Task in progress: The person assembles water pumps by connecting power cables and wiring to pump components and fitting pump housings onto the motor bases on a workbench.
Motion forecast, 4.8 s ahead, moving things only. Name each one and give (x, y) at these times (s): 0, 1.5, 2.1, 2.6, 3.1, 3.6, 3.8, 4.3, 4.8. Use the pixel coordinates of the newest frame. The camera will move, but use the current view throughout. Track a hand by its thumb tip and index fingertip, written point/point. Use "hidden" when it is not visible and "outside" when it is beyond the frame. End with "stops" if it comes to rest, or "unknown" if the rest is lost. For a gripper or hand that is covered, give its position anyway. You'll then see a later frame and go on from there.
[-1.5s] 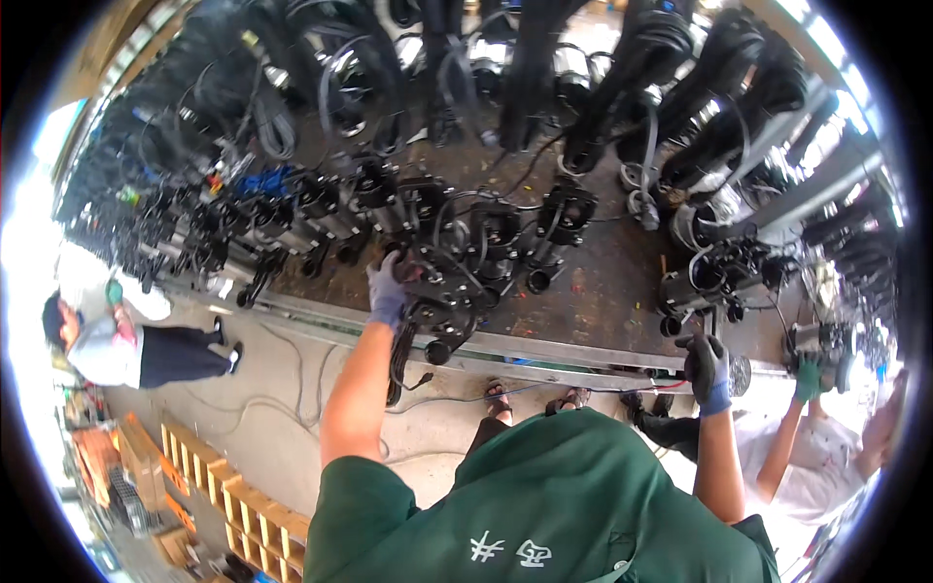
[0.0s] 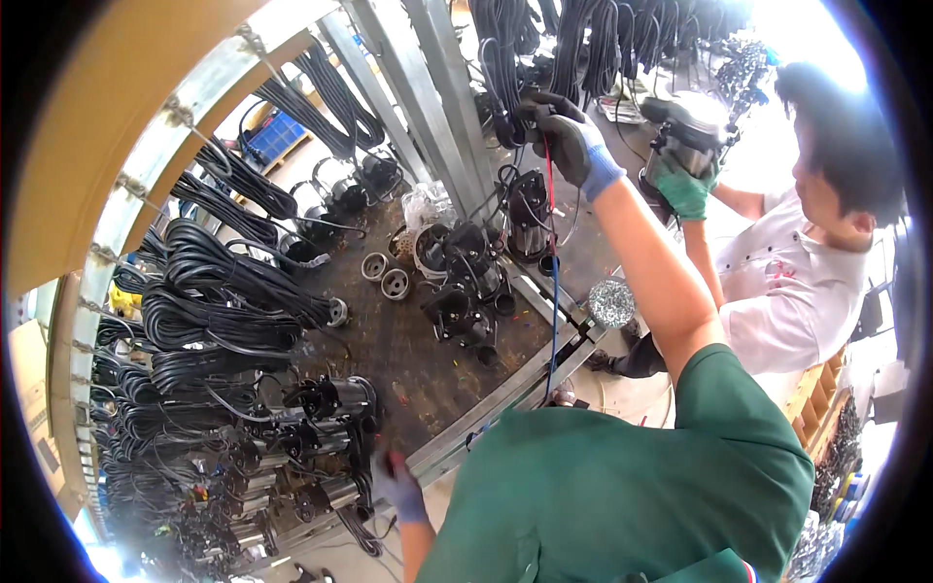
red and blue test lead with clips: (551, 197) (611, 306) (614, 296) (616, 263) (624, 242) (618, 217) (610, 216) (595, 227) (563, 230)
black and steel water pump: (332, 396) (445, 337) (476, 319) stops
black and steel water pump: (464, 303) (464, 303) (464, 303) (464, 303) (464, 303) (464, 303) (464, 303) (464, 303) (478, 269)
black power cord plug: hidden hidden hidden hidden (551, 125) (564, 130) (561, 129) (547, 160) (518, 160)
left hand: (393, 452)/(381, 444) (378, 330)/(392, 327) (331, 392)/(328, 387) (352, 301)/(338, 283) (545, 117)/(540, 110) (560, 110)/(552, 110) (551, 111)/(553, 109) (536, 163)/(534, 155) (457, 247)/(442, 233)
right hand: (542, 123)/(534, 98) (606, 267)/(602, 251) (604, 258)/(595, 257) (604, 207)/(588, 210) (586, 158)/(571, 159) (582, 147)/(566, 146) (575, 147)/(562, 146) (553, 184)/(546, 178) (528, 195)/(531, 182)

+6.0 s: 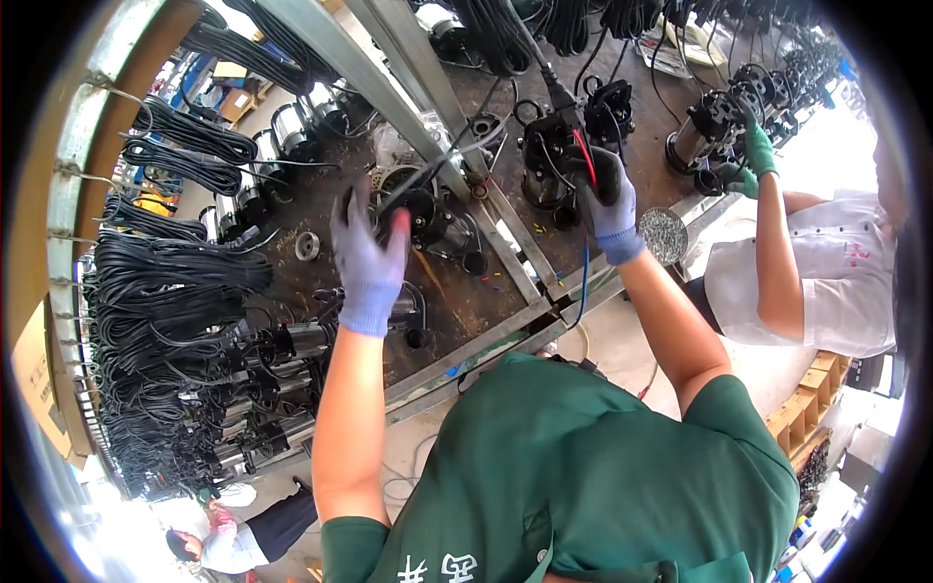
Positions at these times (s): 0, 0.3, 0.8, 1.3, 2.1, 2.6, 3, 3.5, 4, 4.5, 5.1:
red and blue test lead with clips: (588, 163) (598, 184) (571, 223) (589, 219) (598, 242) (579, 228) (580, 210) (662, 210) (701, 177) (700, 152) (693, 137)
black and steel water pump: (434, 226) (439, 229) (433, 243) (422, 242) (430, 241) stops
black power cord plug: (560, 96) (557, 94) (521, 117) (572, 101) (624, 107) (604, 111) (541, 118) (556, 125) hidden hidden hidden
black power cord plug: hidden hidden hidden hidden hidden hidden hidden hidden outside (678, 12) (658, 23)
left hand: (402, 215)/(375, 189) (397, 209)/(399, 189) (388, 231)/(388, 206) (398, 261)/(375, 231) (531, 206)/(534, 196) (529, 207)/(541, 204) (560, 271)/(574, 278) (564, 141)/(594, 84) outside outside (668, 7)/(650, 9)
right hand: (579, 176)/(583, 149) (595, 214)/(591, 196) (578, 302)/(567, 297) (602, 304)/(595, 289) (615, 342)/(614, 327) (603, 317)/(603, 294) (599, 244)/(595, 210) (597, 131)/(577, 132) (681, 74)/(654, 82) (687, 40)/(663, 36) (678, 44)/(658, 49)

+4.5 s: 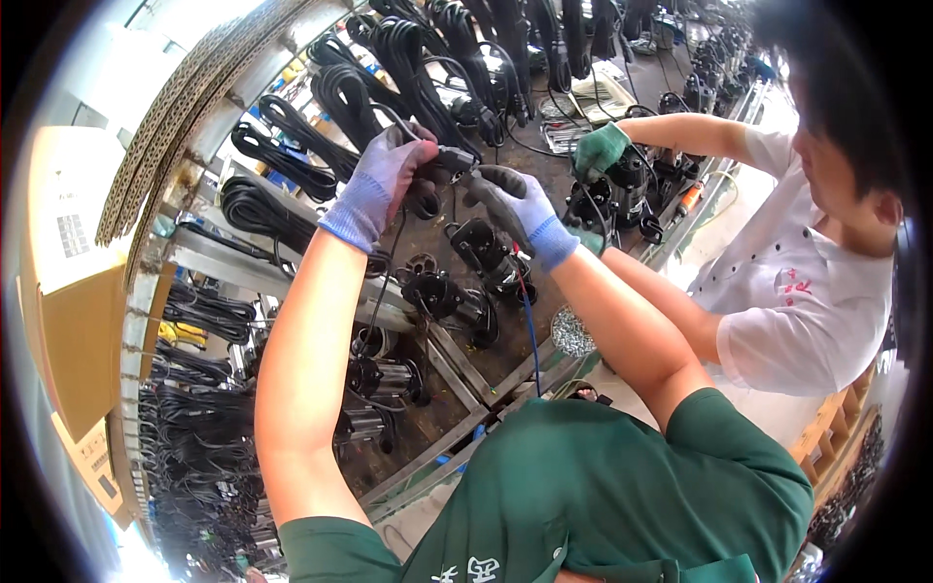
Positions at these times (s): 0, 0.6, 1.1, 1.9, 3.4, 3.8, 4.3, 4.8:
red and blue test lead with clips: (520, 277) (505, 269) (480, 292) (496, 300) (468, 324) stops
black and steel water pump: (362, 427) (362, 427) (362, 427) (362, 427) (353, 435) (392, 449) (474, 449) (494, 420)
black power cord plug: (452, 160) (431, 188) (444, 233) (464, 216) hidden hidden hidden hidden
left hand: (430, 144)/(431, 139) (425, 177)/(428, 176) (411, 360)/(412, 342) (415, 440)/(401, 426) (335, 425)/(328, 419) (376, 467)/(365, 467) (423, 516)/(422, 504) (461, 460)/(467, 440)
right hand: (472, 181)/(466, 180) (456, 198)/(451, 206) (481, 321)/(472, 304) (546, 375)/(539, 372) (506, 404)/(505, 397) (409, 443)/(406, 460) (488, 455)/(470, 443) (467, 494)/(482, 460)

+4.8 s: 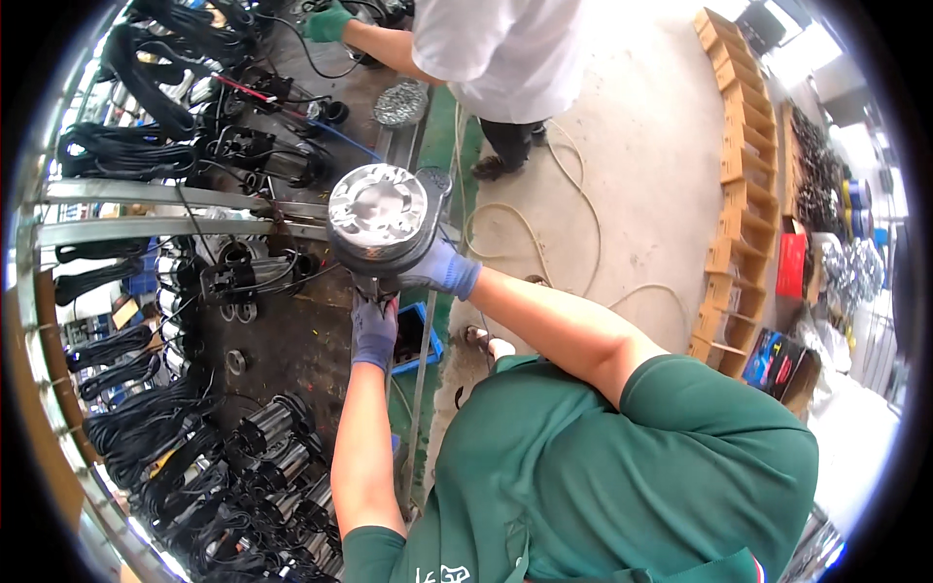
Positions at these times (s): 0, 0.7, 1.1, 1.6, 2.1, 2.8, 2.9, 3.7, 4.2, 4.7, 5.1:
red and blue test lead with clips: (270, 99) (270, 99) (270, 99) (270, 99) (270, 99) (270, 99) (270, 99) (263, 94) (302, 50) (308, 26) (312, 19)
black and steel water pump: (382, 230) (394, 249) (372, 314) (294, 346) stops
black power cord plug: hidden hidden hidden (206, 61) (206, 61) (206, 61) (206, 61) (210, 66) (219, 43) hidden hidden
black power cord plug: hidden hidden hidden hidden hidden hidden hidden hidden hidden (219, 23) (249, 7)
left hand: (391, 304)/(380, 279) (387, 324)/(379, 305) (364, 399)/(349, 391) (249, 345)/(244, 351) (280, 359)/(257, 350) (356, 284)/(351, 269) (355, 281)/(350, 267) (249, 161)/(239, 130) (228, 64)/(230, 48) (207, 19)/(201, 23) outside
right hand: (382, 284)/(369, 234) (370, 310)/(366, 276) (369, 296)/(353, 309) (317, 333)/(319, 349) (531, 288)/(532, 283) (573, 269)/(568, 280) (554, 261)/(550, 267) (238, 72)/(246, 59) (242, 52)/(253, 58) (260, 3)/(265, 20) outside/(270, 10)

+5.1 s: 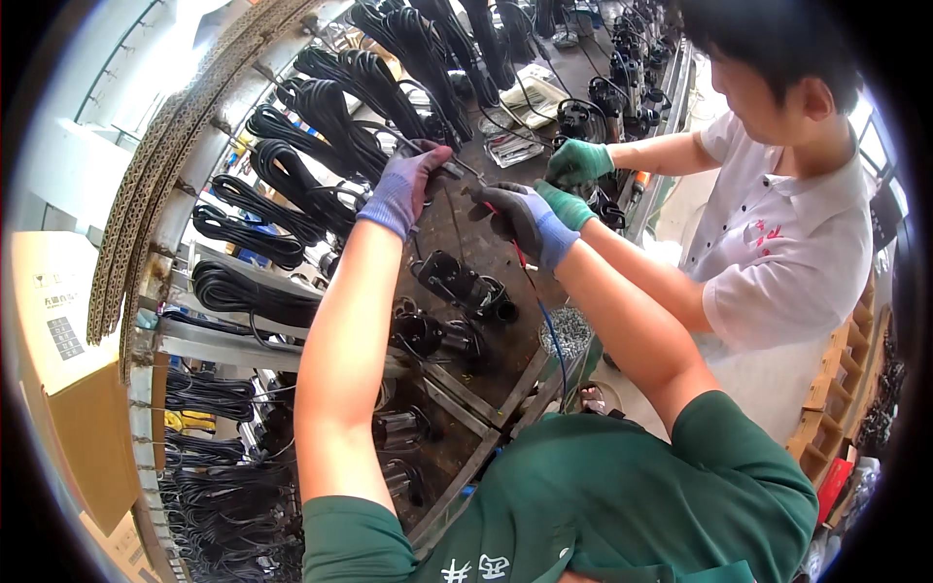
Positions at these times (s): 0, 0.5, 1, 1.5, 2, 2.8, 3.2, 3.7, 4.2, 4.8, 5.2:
red and blue test lead with clips: (520, 257) (508, 265) (492, 277) (498, 239) (479, 263) stops
black and steel water pump: (440, 337) (440, 337) (440, 337) (436, 340) (438, 348) (445, 391) (441, 392) (435, 368) (437, 363) (441, 375) (446, 389)
black power cord plug: (445, 162) (431, 201) (423, 213) (445, 197) (435, 201) stops
left hand: (443, 151)/(437, 147) (417, 189)/(419, 179) (415, 199)/(420, 193) (412, 323)/(403, 297) (417, 329)/(407, 328) (438, 380)/(432, 360) (438, 389)/(431, 368) (414, 340)/(407, 325) (407, 346)/(403, 327) (428, 375)/(419, 354) (435, 396)/(425, 380)
right hand: (481, 190)/(473, 200) (455, 209)/(451, 214) (441, 210)/(437, 220) (501, 262)/(495, 255) (482, 343)/(467, 324) (538, 382)/(534, 375) (534, 390)/(529, 382) (541, 402)/(532, 382) (628, 424)/(628, 413) (611, 415)/(610, 407) (602, 408)/(600, 399)

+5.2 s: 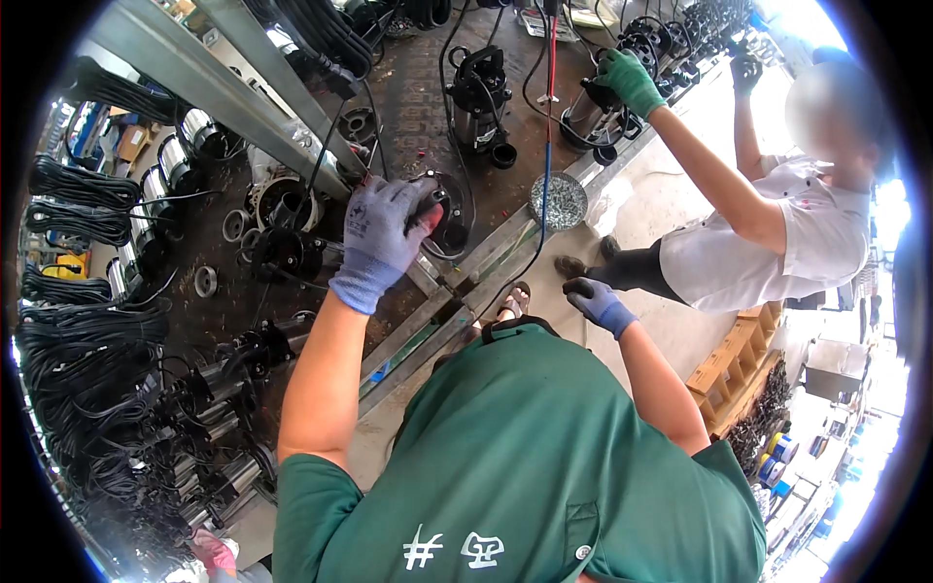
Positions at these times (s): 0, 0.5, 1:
black and steel water pump: (434, 213) (372, 232) (368, 232)
left hand: (437, 211)/(429, 186) (358, 199)/(352, 180) (428, 297)/(427, 279)
right hand: (570, 297)/(567, 288) (579, 281)/(575, 270) (548, 253)/(539, 236)

